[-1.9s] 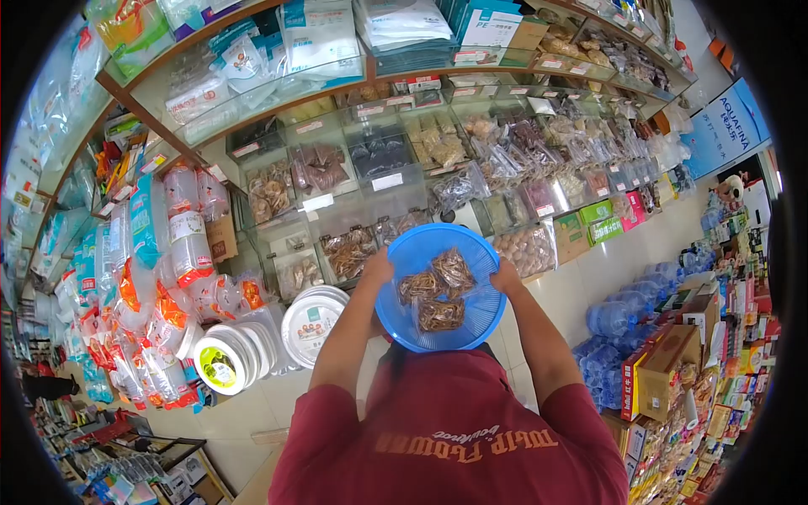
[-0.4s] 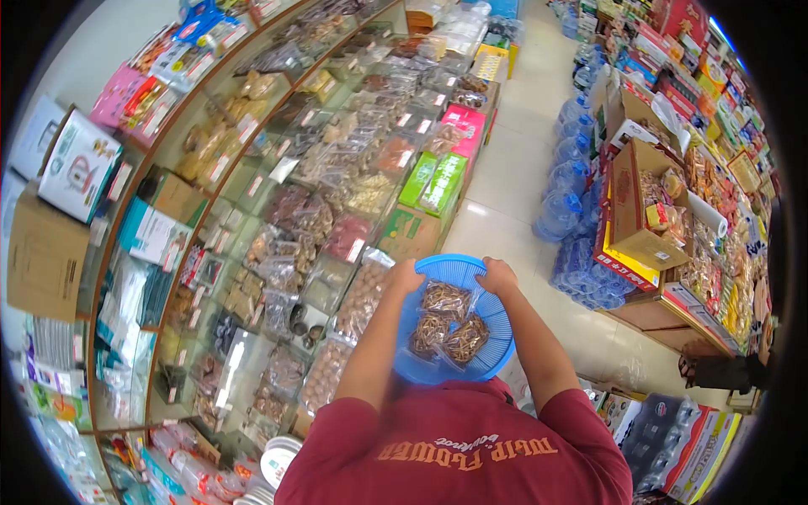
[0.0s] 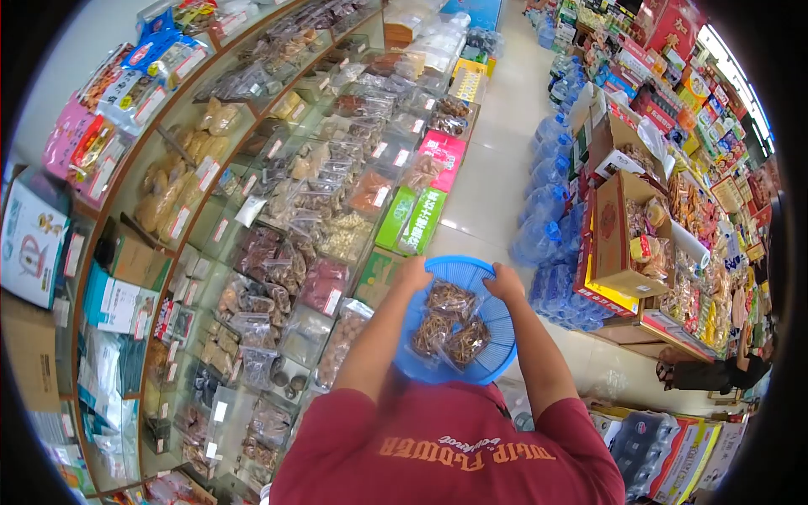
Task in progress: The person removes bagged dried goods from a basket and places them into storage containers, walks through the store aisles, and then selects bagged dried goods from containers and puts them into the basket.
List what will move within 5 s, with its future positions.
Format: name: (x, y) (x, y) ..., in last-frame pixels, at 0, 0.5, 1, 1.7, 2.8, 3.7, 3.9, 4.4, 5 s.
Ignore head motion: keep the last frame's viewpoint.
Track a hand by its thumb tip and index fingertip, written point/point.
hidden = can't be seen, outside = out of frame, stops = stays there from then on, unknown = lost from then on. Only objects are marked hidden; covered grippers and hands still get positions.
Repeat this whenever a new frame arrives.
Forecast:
blue plastic basket: (454, 321) (485, 265) (520, 205) (524, 142) (523, 87) (498, 61) (495, 59) (503, 78) (506, 106)
clear bag of brown dried strips: (432, 335) (466, 272) (502, 208) (505, 144) (512, 88) (494, 65) (494, 63) (513, 86) (520, 115)
clear bag of brown dried strips: (451, 300) (485, 247) (518, 188) (519, 129) (518, 79) (490, 55) (485, 53) (494, 78) (500, 111)
clear bag of brown dried strips: (467, 342) (496, 286) (528, 222) (530, 154) (531, 95) (509, 65) (505, 61) (512, 76) (509, 98)
left hand: (432, 271)/(427, 268) (472, 220)/(465, 215) (504, 164)/(497, 158) (507, 111)/(503, 107) (503, 67)/(503, 68) (473, 50)/(468, 49) (468, 53)/(463, 54) (482, 85)/(475, 86) (500, 128)/(497, 132)
right hand: (485, 282)/(493, 273) (517, 237)/(524, 232) (548, 184)/(550, 179) (545, 125)/(549, 125) (535, 74)/(537, 75) (497, 44)/(497, 45) (487, 40)/(485, 40) (483, 61)/(478, 60) (480, 94)/(472, 94)

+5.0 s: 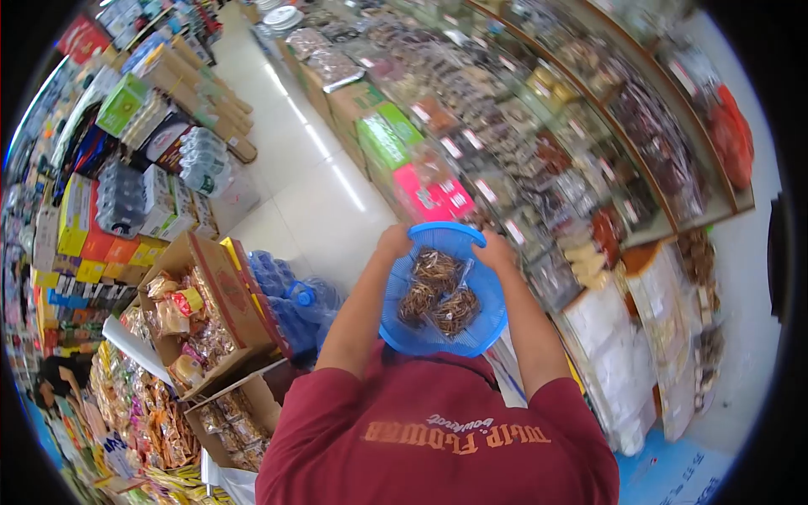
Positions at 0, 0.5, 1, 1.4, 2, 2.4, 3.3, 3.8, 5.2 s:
blue plastic basket: (443, 290) (376, 235) (328, 163) (299, 151) (266, 113) (246, 101) (245, 53) (251, 43) (258, 32)
clear bag of brown dried strips: (418, 302) (363, 255) (317, 182) (294, 173) (257, 131) (240, 118) (237, 61) (243, 50) (249, 38)
clear bag of brown dried strips: (437, 269) (366, 218) (315, 151) (284, 146) (255, 109) (234, 102) (242, 50) (252, 39) (262, 27)
clear bag of brown dried strips: (454, 312) (400, 248) (349, 169) (318, 150) (278, 112) (258, 99) (251, 54) (256, 44) (259, 35)
left hand: (411, 243)/(408, 233) (336, 212)/(329, 205) (283, 148)/(280, 143) (255, 154)/(253, 151) (232, 113)/(233, 110) (216, 110)/(216, 110) (230, 52)/(230, 52) (245, 39)/(246, 39) (256, 24)/(260, 23)
right hand: (473, 246)/(481, 241) (386, 184)/(392, 179) (331, 116)/(336, 113) (290, 114)/(294, 110) (265, 83)/(270, 79) (241, 78)/(243, 74) (252, 33)/(257, 32) (264, 23)/(269, 22) (276, 14)/(282, 14)

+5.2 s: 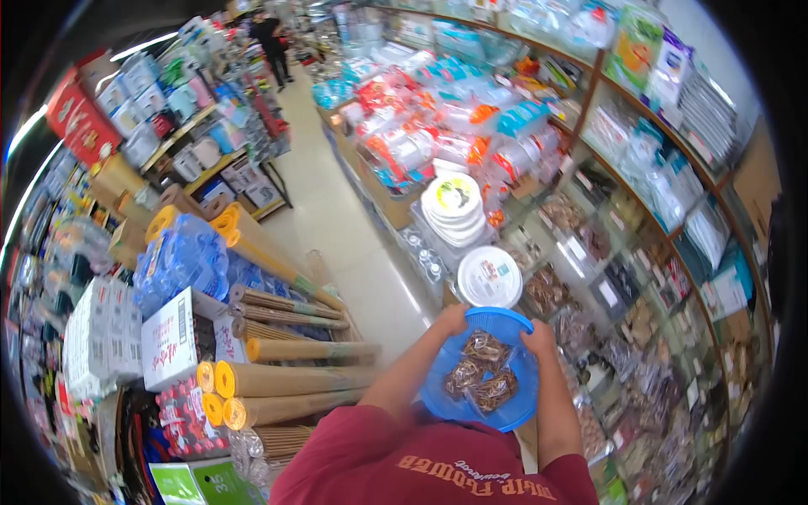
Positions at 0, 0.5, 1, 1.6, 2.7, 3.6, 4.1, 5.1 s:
blue plastic basket: (482, 369) (512, 393) (545, 385) (563, 363) (552, 372) (547, 383) (557, 391) (536, 491)
clear bag of brown dried strips: (463, 377) (492, 392) (545, 377) (563, 351) (581, 303) (557, 294) stops
clear bag of brown dried strips: (486, 350) (522, 377) (562, 373) (580, 355) (566, 372) (554, 399) (563, 408) outside
clear bag of brown dried strips: (494, 390) (512, 417) (536, 408) (554, 380) (534, 375) (534, 372) (544, 382) (529, 479)
left hand: (463, 322)/(467, 314) (504, 347)/(506, 333) (531, 392)/(540, 367) (552, 365)/(559, 342) (575, 322)/(579, 297) (544, 298)/(547, 285) (539, 345)/(551, 339) (551, 448)/(554, 443)
right hand: (522, 332)/(530, 330) (558, 375)/(566, 369) (589, 387)/(594, 387) (600, 374)/(600, 378) (576, 403)/(575, 406) (532, 426)/(529, 430) (541, 432)/(533, 432) outside

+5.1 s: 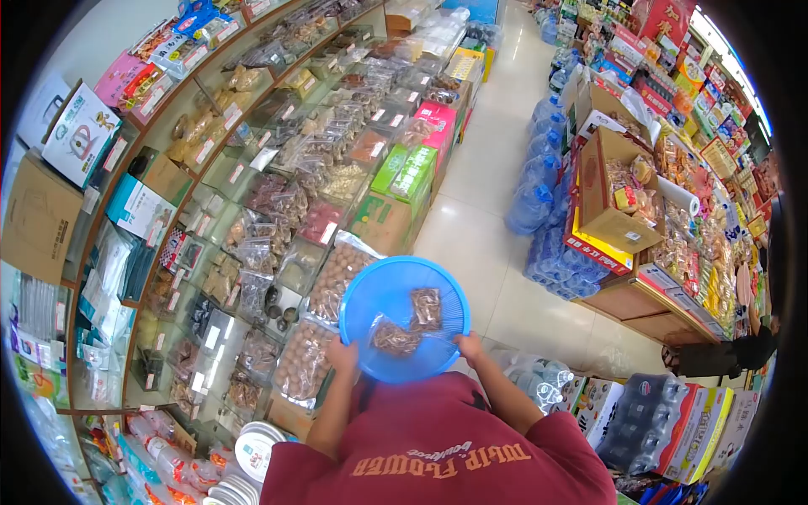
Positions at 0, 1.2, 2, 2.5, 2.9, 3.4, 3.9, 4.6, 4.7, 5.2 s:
blue plastic basket: (404, 318) (458, 178) (476, 121) (453, 88) (431, 93) (448, 113) (451, 143) (484, 218) (491, 231) (461, 312)
clear bag of brown dried strips: (425, 308) (473, 172) (475, 110) (446, 79) (419, 88) (432, 114) (438, 149) (479, 235) (486, 250) (448, 334)
clear bag of brown dried strips: (395, 338) (445, 191) (483, 134) (462, 95) (446, 97) (461, 108) (461, 133) (483, 200) (484, 212) (458, 290)
left hand: (353, 342)/(348, 339) (414, 184)/(406, 176) (455, 92)/(450, 89) (429, 68)/(424, 73) (396, 86)/(390, 93) (421, 125)/(417, 136) (446, 173)/(440, 181) (506, 263)/(505, 273) (516, 272)/(517, 283) (477, 368)/(477, 379)
right hand: (453, 340)/(450, 339) (503, 201)/(500, 200) (504, 110)/(504, 114) (467, 70)/(472, 69) (429, 71)/(430, 70) (422, 95)/(416, 96) (414, 130)/(404, 129) (448, 229)/(436, 233) (454, 251)/(442, 255) (405, 325)/(397, 330)

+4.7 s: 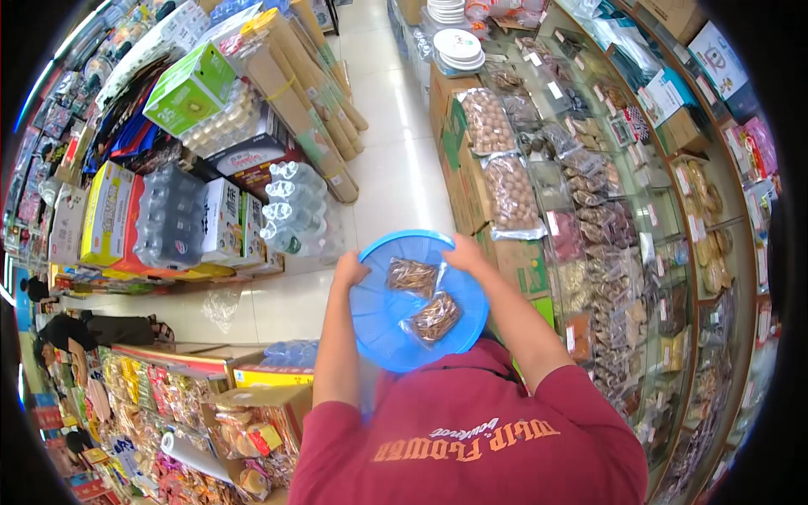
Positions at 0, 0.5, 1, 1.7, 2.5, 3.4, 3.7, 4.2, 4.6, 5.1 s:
blue plastic basket: (417, 300) (405, 197) (434, 147) (446, 98) (488, 79) (486, 95) (487, 106) (486, 113) (485, 112) (488, 93)
clear bag of brown dried strips: (412, 276) (403, 176) (437, 132) (454, 93) (501, 81) (493, 99) (506, 87) (510, 62) (507, 76) (504, 76)
clear bag of brown dried strips: (434, 317) (419, 215) (438, 164) (443, 109) (483, 88) (468, 94) (468, 101) (469, 104) (469, 104) (475, 85)
left hand: (369, 271)/(363, 262) (363, 160)/(357, 154) (405, 104)/(407, 103) (440, 69)/(437, 69) (491, 59)/(493, 50) (501, 93)/(506, 96) (497, 81)/(512, 81) (501, 59)/(514, 52) (491, 77)/(498, 77) (496, 67)/(498, 72)
right hand: (444, 251)/(451, 244) (442, 160)/(446, 156) (475, 131)/(479, 130) (485, 93)/(491, 96) (525, 91)/(530, 98) (502, 112)/(509, 116) (493, 122)/(498, 126) (486, 127)/(491, 131) stops

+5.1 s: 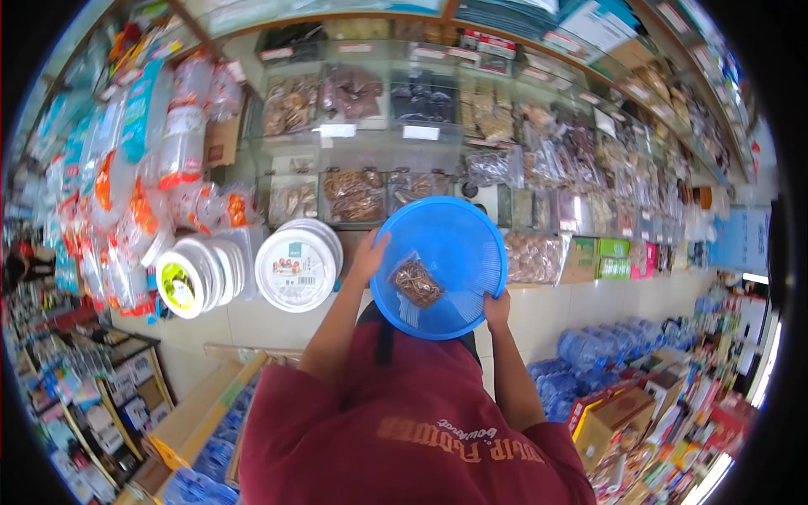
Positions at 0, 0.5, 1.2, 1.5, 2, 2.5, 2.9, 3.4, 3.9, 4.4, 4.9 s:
blue plastic basket: (438, 268) (478, 268) (577, 354) (582, 351) (619, 350) (641, 342) (660, 338) (671, 330) (686, 314) (692, 283) (690, 280)
clear bag of brown dried strips: (415, 282) (459, 289) (565, 364) (568, 363) (609, 354) (634, 345) (655, 342) (667, 333) (682, 316) (690, 292) (689, 291)
left hand: (387, 237)/(386, 229) (431, 260)/(437, 248) (579, 315)/(586, 295) (606, 319)/(609, 309) (645, 329)/(643, 327) (659, 323)/(659, 320) (677, 319)/(677, 314) (685, 313)/(684, 309) (698, 295)/(697, 292) (697, 259)/(696, 254) (690, 261)/(687, 255)
right hand: (488, 291)/(490, 286) (525, 279)/(529, 274) (612, 332)/(616, 324) (619, 335)/(622, 332) (639, 349)/(637, 353) (658, 344)/(656, 349) (673, 336)/(670, 339) (681, 328)/(679, 331) (695, 310)/(694, 314) (700, 265)/(700, 264) (695, 256)/(693, 251)

